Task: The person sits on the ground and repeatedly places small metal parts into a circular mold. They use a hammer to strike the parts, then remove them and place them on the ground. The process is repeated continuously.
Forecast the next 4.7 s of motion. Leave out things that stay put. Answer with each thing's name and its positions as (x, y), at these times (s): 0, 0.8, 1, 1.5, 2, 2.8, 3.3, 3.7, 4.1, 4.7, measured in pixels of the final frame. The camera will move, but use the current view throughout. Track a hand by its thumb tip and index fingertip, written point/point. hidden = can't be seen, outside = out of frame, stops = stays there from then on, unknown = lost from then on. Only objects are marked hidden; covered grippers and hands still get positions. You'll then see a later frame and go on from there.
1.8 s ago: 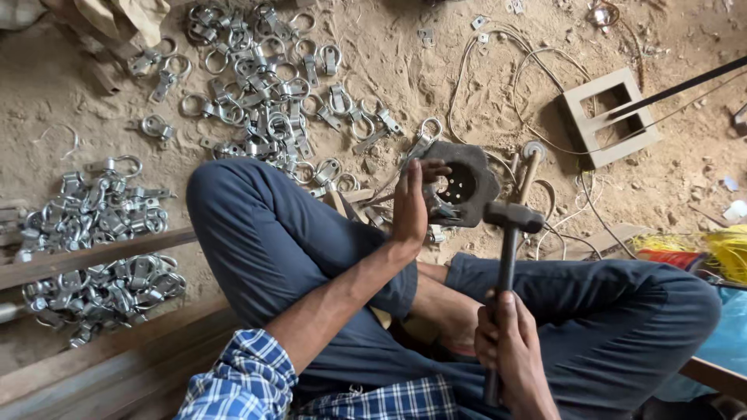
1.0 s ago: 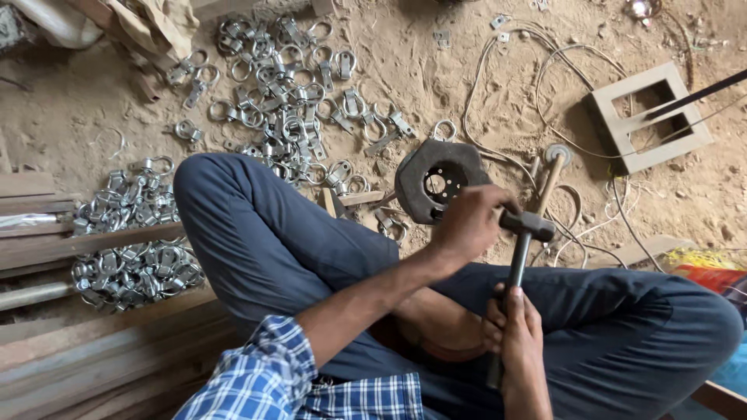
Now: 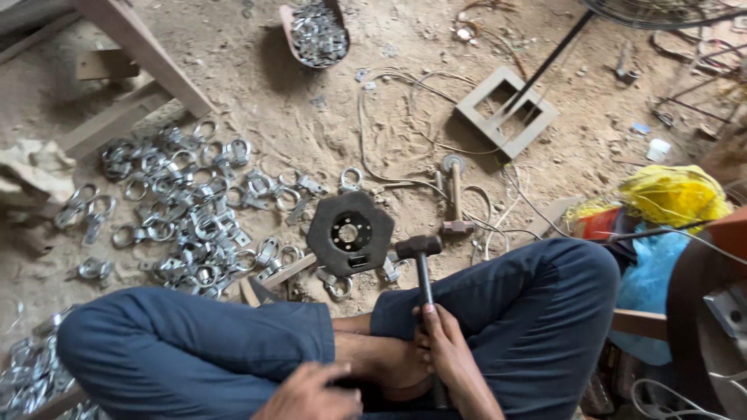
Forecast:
black-handled hammer: (426, 294) (422, 299) (422, 298) (426, 294) (423, 292) (412, 288) (377, 288) (384, 288) (413, 260) (428, 270)
left hand: (344, 406)/(352, 395) (351, 272)/(347, 256) (354, 260)/(349, 248) (349, 260)/(346, 244) (356, 263)/(352, 252) (359, 278)/(337, 225) (354, 280)/(319, 217) (352, 284)/(323, 218) (353, 287)/(325, 221) (353, 287)/(337, 238)
right hand: (427, 308)/(415, 315) (424, 309)/(411, 317) (424, 308)/(411, 315) (428, 305)/(416, 315) (425, 303)/(413, 315) (409, 317)/(413, 323) (382, 324)/(394, 323) (382, 331)/(398, 325) (406, 314)/(415, 306) (408, 319)/(420, 313)

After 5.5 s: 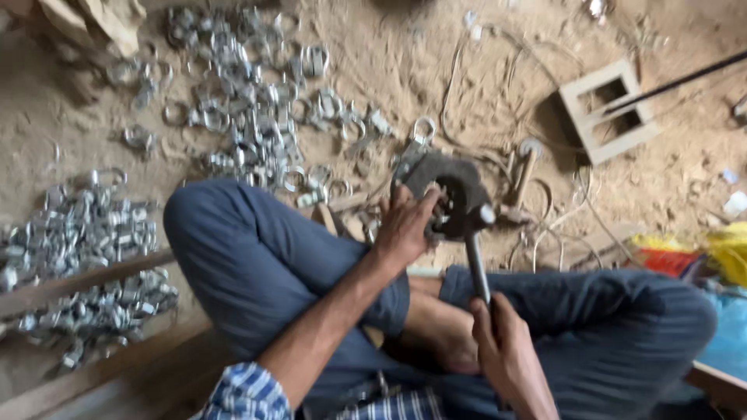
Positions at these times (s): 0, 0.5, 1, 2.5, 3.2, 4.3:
black-handled hammer: (476, 268) (503, 284) (496, 176) (494, 197) (480, 202) (499, 227)
dark folded metal bracket: (441, 181) (439, 154) (442, 162) (443, 174) (446, 171) (430, 134)
left hand: (442, 243)/(440, 198) (452, 167)/(447, 153) (429, 191)/(437, 151) (429, 199)/(436, 160) (435, 196)/(442, 159) (431, 140)/(427, 132)
right hand: (476, 309)/(482, 324) (508, 314)/(489, 322) (500, 199)/(501, 212) (487, 239)/(495, 199) (480, 249)/(484, 205) (498, 256)/(508, 223)

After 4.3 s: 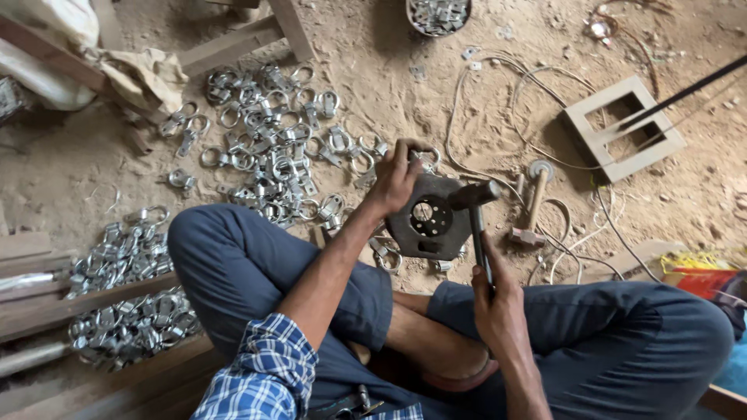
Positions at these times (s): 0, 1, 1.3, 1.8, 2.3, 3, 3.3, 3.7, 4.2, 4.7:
black-handled hammer: (479, 236) (462, 236) (469, 205) (454, 222) (463, 219) (466, 216) (464, 210) (471, 211) (467, 214) (458, 220)
dark folded metal bracket: (421, 156) (430, 190) (430, 191) (428, 191) (411, 156) (399, 154) (396, 159) (390, 166) (388, 180) (387, 193)
left hand: (422, 161)/(420, 155) (425, 216)/(428, 175) (425, 219)/(428, 178) (437, 212)/(430, 180) (415, 164)/(419, 156) (404, 155)/(405, 148) (406, 161)/(404, 156) (401, 197)/(418, 193) (403, 181)/(411, 166) (419, 203)/(397, 177)
right hand: (478, 264)/(487, 232) (464, 271)/(473, 232) (464, 254)/(475, 214) (452, 254)/(461, 216) (462, 258)/(469, 219) (465, 255)/(473, 216) (462, 249)/(473, 210) (469, 248)/(479, 208) (468, 253)/(475, 211) (457, 254)/(463, 216)

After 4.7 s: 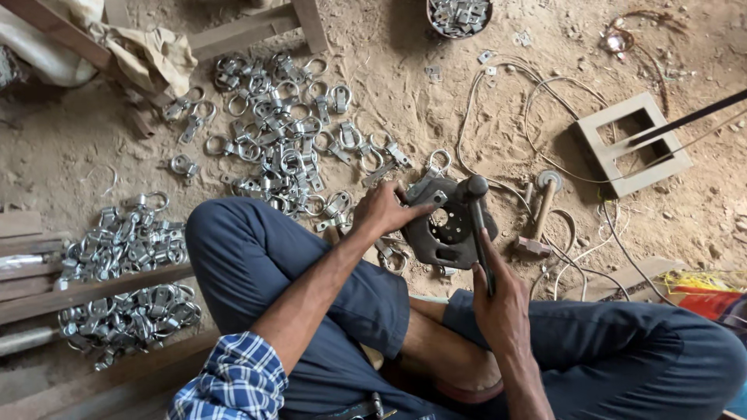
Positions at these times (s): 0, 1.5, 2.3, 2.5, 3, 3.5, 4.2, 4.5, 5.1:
black-handled hammer: (479, 231) (486, 235) (489, 245) (490, 240) (487, 233) (485, 235) (481, 234) (442, 235) (481, 242)
dark folded metal bracket: (400, 196) hidden hidden hidden hidden hidden (395, 171) (396, 171) hidden
small silver plate with hole: hidden hidden hidden (426, 104) (416, 196) (422, 201) (433, 196) (434, 165) (437, 103)
left hand: (433, 209)/(410, 180) (430, 205)/(405, 209) (454, 47)/(446, 35) (430, 110)/(439, 87) (414, 204)/(414, 186) (436, 213)/(431, 196) (401, 175)/(402, 173) (401, 178)/(399, 176) (435, 109)/(420, 119)
right hand: (476, 266)/(484, 227) (480, 278)/(490, 242) (490, 279)/(496, 243) (487, 275)/(494, 238) (486, 272)/(494, 234) (484, 272)/(492, 232) (475, 274)/(485, 237) (447, 280)/(448, 240) (478, 276)/(486, 238)

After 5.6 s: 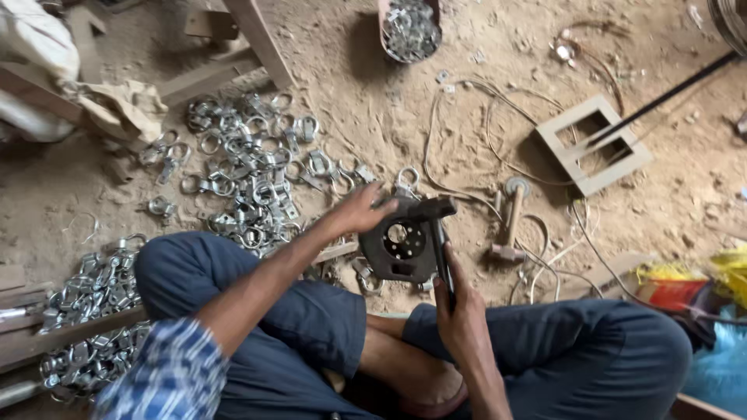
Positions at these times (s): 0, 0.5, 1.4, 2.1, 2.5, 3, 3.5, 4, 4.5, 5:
black-handled hammer: (440, 249) (457, 283) (482, 285) (419, 236) (410, 210) (419, 214) (422, 215) (432, 216) stops
flat steel bracket plate: hidden hidden hidden hidden hidden outside outside (490, 301) (404, 263) (405, 261)
left hand: (394, 203)/(381, 179) (399, 236)/(383, 191) (398, 224)/(391, 188) (359, 175)/(380, 174) (370, 199)/(372, 187) (360, 198)/(363, 188) (351, 185)/(355, 179) (353, 171)/(347, 162) (362, 166)/(362, 161) (414, 295)/(492, 282)
right hand: (434, 275)/(448, 239) (447, 309)/(468, 279) (475, 302)/(492, 279) (436, 257)/(441, 227) (444, 225)/(452, 196) outside outside (493, 312)/(500, 300) (410, 270)/(414, 246) (447, 326)/(468, 248)

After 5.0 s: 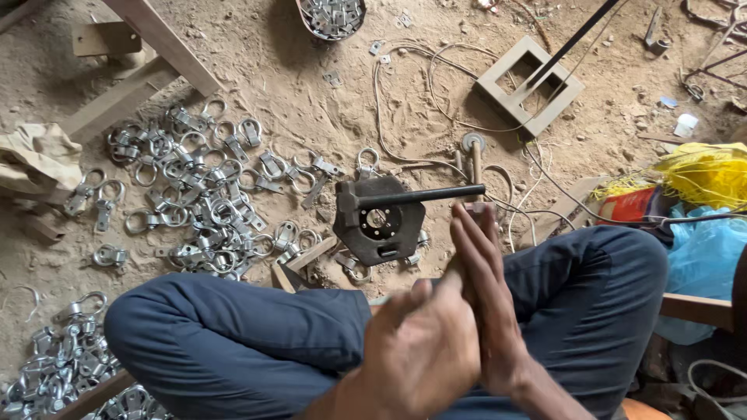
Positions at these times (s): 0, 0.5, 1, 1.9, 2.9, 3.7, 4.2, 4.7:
left hand: (424, 287)/(492, 248) (424, 391)/(471, 395) (391, 256)/(419, 258) (465, 310)/(471, 285) (419, 338)/(443, 263) (403, 241)/(424, 231) (360, 282)/(366, 273) (346, 247)/(356, 242)
right hand: (465, 309)/(463, 222) (461, 367)/(441, 318) (387, 390)/(395, 268) (474, 310)/(394, 262) (498, 346)/(452, 258) (457, 255)/(447, 213) (473, 265)/(468, 260) (432, 335)/(411, 316)

